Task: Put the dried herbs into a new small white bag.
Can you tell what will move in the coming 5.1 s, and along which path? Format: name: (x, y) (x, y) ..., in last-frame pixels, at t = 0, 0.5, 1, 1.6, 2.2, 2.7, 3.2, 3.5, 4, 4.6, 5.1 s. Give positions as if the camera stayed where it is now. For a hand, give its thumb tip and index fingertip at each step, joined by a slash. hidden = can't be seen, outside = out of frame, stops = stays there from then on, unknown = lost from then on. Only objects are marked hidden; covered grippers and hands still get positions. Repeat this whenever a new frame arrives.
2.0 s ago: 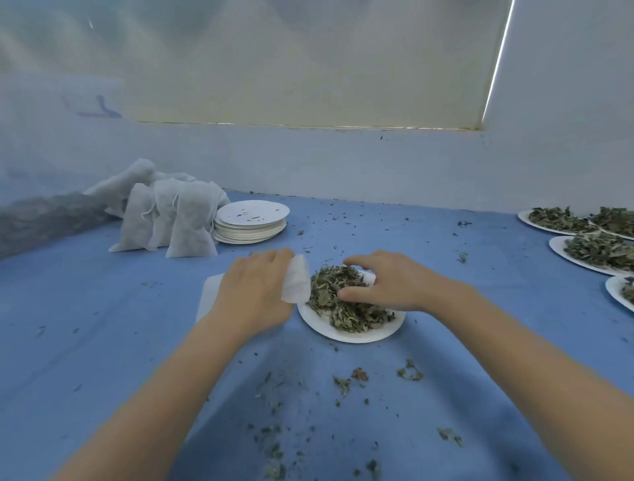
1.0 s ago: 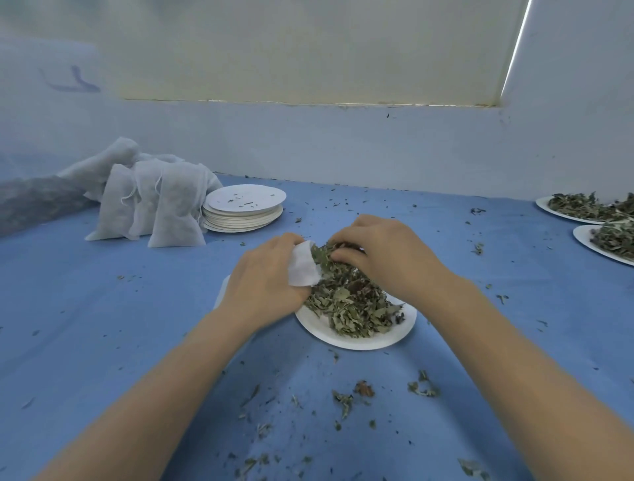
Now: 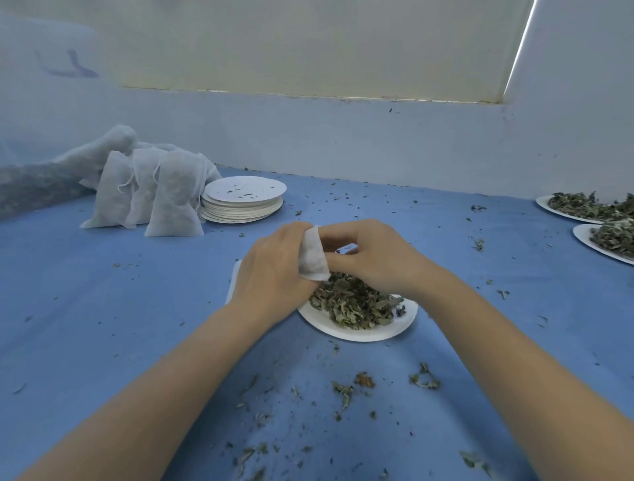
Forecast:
small white drawstring bag: (308, 257) (299, 256) (302, 260) (306, 254) (312, 257) (312, 255) (303, 246) (301, 246) (305, 254) (314, 256) (310, 251)
pile of dried herbs: (355, 300) (352, 295) (353, 291) (355, 296) (354, 300) (355, 300) (351, 295) (343, 295) (346, 294) stops
left hand: (319, 261)/(312, 230) (311, 261)/(303, 233) (313, 264)/(308, 238) (328, 260)/(316, 224) (330, 264)/(323, 227) (332, 265)/(326, 233) (305, 262)/(304, 219) (303, 261)/(300, 221) (304, 266)/(304, 233) (328, 265)/(322, 228) (332, 262)/(320, 225)
right hand: (310, 258)/(294, 245) (331, 289)/(336, 259) (344, 252)/(343, 251) (324, 236)/(303, 221) (326, 249)/(316, 240) (321, 255)/(305, 219) (339, 261)/(341, 230) (338, 324)/(345, 289) (363, 249)/(357, 246) (322, 255)/(310, 252) (325, 250)/(330, 230)

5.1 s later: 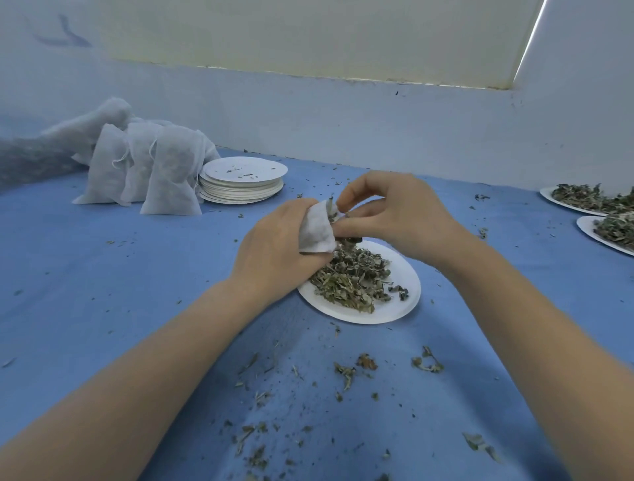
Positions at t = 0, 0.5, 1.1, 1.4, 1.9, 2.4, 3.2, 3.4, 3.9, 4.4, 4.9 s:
small white drawstring bag: (312, 231) (310, 228) (310, 229) (303, 226) (302, 225) (308, 231) (313, 233) (324, 239) (324, 227) (305, 229) (303, 230)
left hand: (335, 243)/(323, 205) (335, 237)/(321, 202) (341, 242)/(323, 213) (320, 241)/(304, 203) (319, 239)/(305, 205) (326, 246)/(314, 204) (337, 243)/(326, 211) (329, 251)/(329, 212) (329, 254)/(325, 197) (300, 250)/(297, 206) (300, 251)/(295, 209)
right hand: (329, 229)/(335, 209) (327, 242)/(301, 224) (345, 226)/(319, 208) (369, 225)/(347, 222) (335, 279)/(324, 264) (340, 223)/(332, 202) (327, 230)/(318, 221) (336, 239)/(329, 248) (344, 235)/(319, 216) (350, 251)/(351, 230) (338, 276)/(332, 242)

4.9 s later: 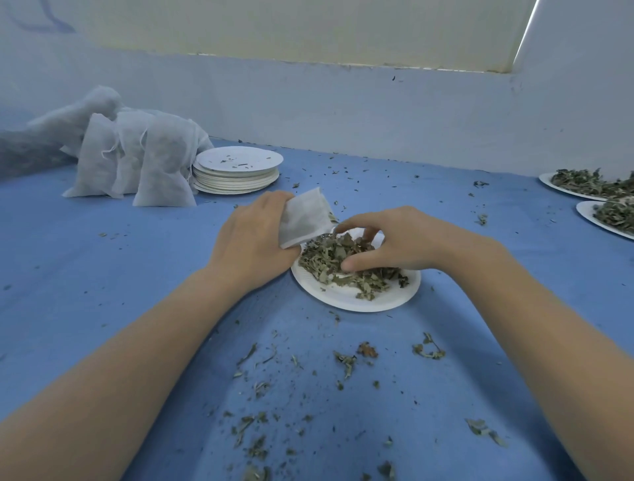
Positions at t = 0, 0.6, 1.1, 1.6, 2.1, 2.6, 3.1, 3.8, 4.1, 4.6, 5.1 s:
small white drawstring bag: (300, 219) (301, 224) (313, 228) (313, 221) (308, 222) (317, 238) (288, 216) (285, 217) (284, 224) (308, 228) (313, 237)
pile of dried herbs: (346, 265) (354, 249) (353, 272) (352, 270) (354, 269) (355, 282) (348, 266) (348, 271) (368, 267) (367, 274) (365, 282)
left hand: (298, 240)/(292, 198) (297, 240)/(292, 203) (318, 246)/(312, 201) (326, 242)/(316, 194) (308, 241)/(316, 196) (332, 254)/(335, 210) (294, 231)/(289, 190) (294, 235)/(281, 199) (273, 243)/(274, 201) (294, 249)/(296, 209) (320, 245)/(308, 222)
right hand: (336, 265)/(330, 231) (363, 203)/(352, 196) (339, 216)/(317, 212) (338, 217)/(324, 207) (324, 223)/(306, 209) (323, 241)/(329, 254) (342, 200)/(316, 190) (322, 267)/(314, 253) (348, 225)/(336, 217) (323, 235)/(310, 207) (329, 239)/(317, 235)

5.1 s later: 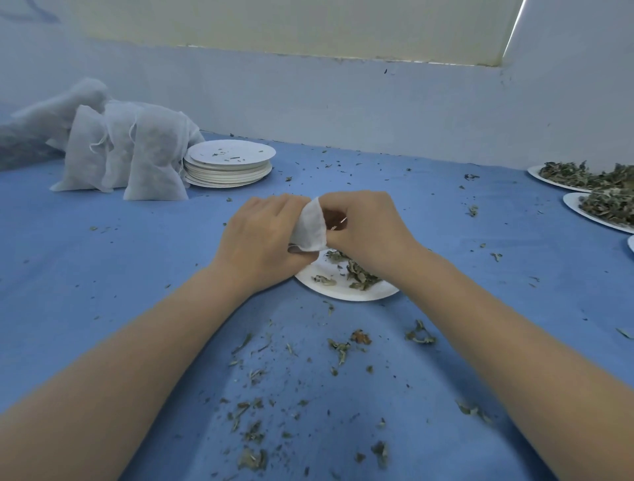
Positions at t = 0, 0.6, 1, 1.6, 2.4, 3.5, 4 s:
small white drawstring bag: (306, 228) (304, 228) (297, 217) (298, 222) (297, 220) (297, 218) (305, 223)
left hand: (313, 236)/(302, 213) (315, 234)/(304, 209) (297, 237)/(290, 194) (290, 240)/(288, 201) (293, 234)/(289, 198) (318, 226)/(296, 191) (311, 230)/(301, 201)
right hand: (322, 230)/(310, 226) (311, 229)/(298, 229) (358, 203)/(329, 202) (315, 246)/(329, 244) (318, 266)/(309, 262) (317, 213)/(285, 212) (316, 226)/(301, 235)

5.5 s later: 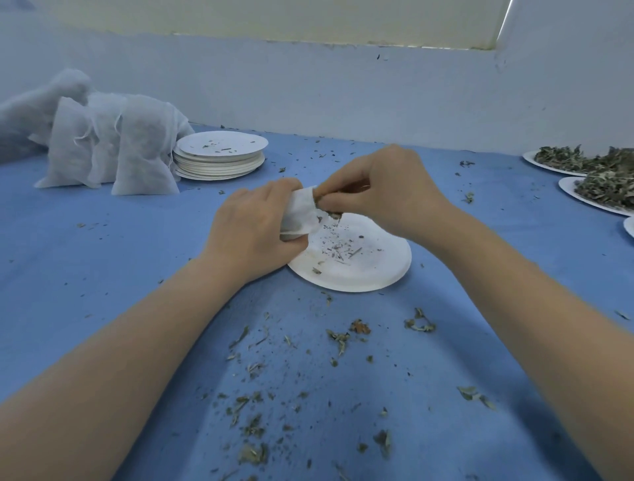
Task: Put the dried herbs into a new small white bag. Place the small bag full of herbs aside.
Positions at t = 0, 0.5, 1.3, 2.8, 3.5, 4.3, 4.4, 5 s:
small white drawstring bag: (297, 213) (289, 203) (295, 211) (141, 132) (117, 127) (128, 146) stops
white paper plate: (350, 251) (350, 251) (350, 251) (236, 144) (211, 142) (221, 144) stops
left hand: (294, 235)/(289, 194) (317, 216)/(305, 181) (319, 233)/(303, 182) (158, 143)/(123, 136) (154, 165)/(122, 171) (498, 229)/(482, 205) (596, 253)/(578, 231) outside
right hand: (320, 203)/(313, 199) (307, 195)/(281, 198) (303, 206)/(288, 212) (201, 155)/(256, 126) (157, 153)/(207, 126) (509, 223)/(529, 195) (611, 239)/(624, 219) outside

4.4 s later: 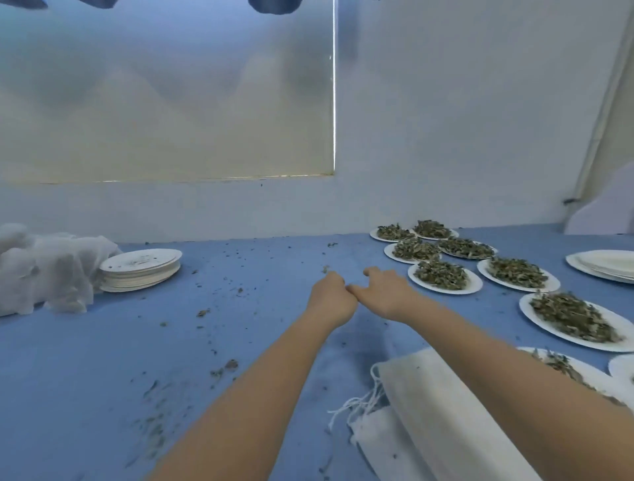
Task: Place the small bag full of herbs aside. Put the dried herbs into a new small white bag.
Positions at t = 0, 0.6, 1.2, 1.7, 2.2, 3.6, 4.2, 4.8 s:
paper plate of dried herbs: (570, 379) (570, 379) (563, 398) (462, 318) (250, 310) (192, 334) stops
small white drawstring bag: hidden hidden hidden hidden hidden hidden (464, 427) (426, 389)
left hand: (340, 293)/(340, 283) (480, 338)/(485, 349) (499, 346)/(494, 343) (420, 279)/(408, 278) (221, 286)/(215, 282) (306, 343)/(314, 348) (414, 389)/(397, 354) (376, 317)/(375, 313)
right hand: (344, 285)/(364, 273) (500, 328)/(543, 351) (497, 331)/(519, 340) (427, 259)/(463, 291) (247, 258)/(263, 279) (313, 323)/(323, 331) (422, 386)/(404, 342) (398, 325)/(392, 317)

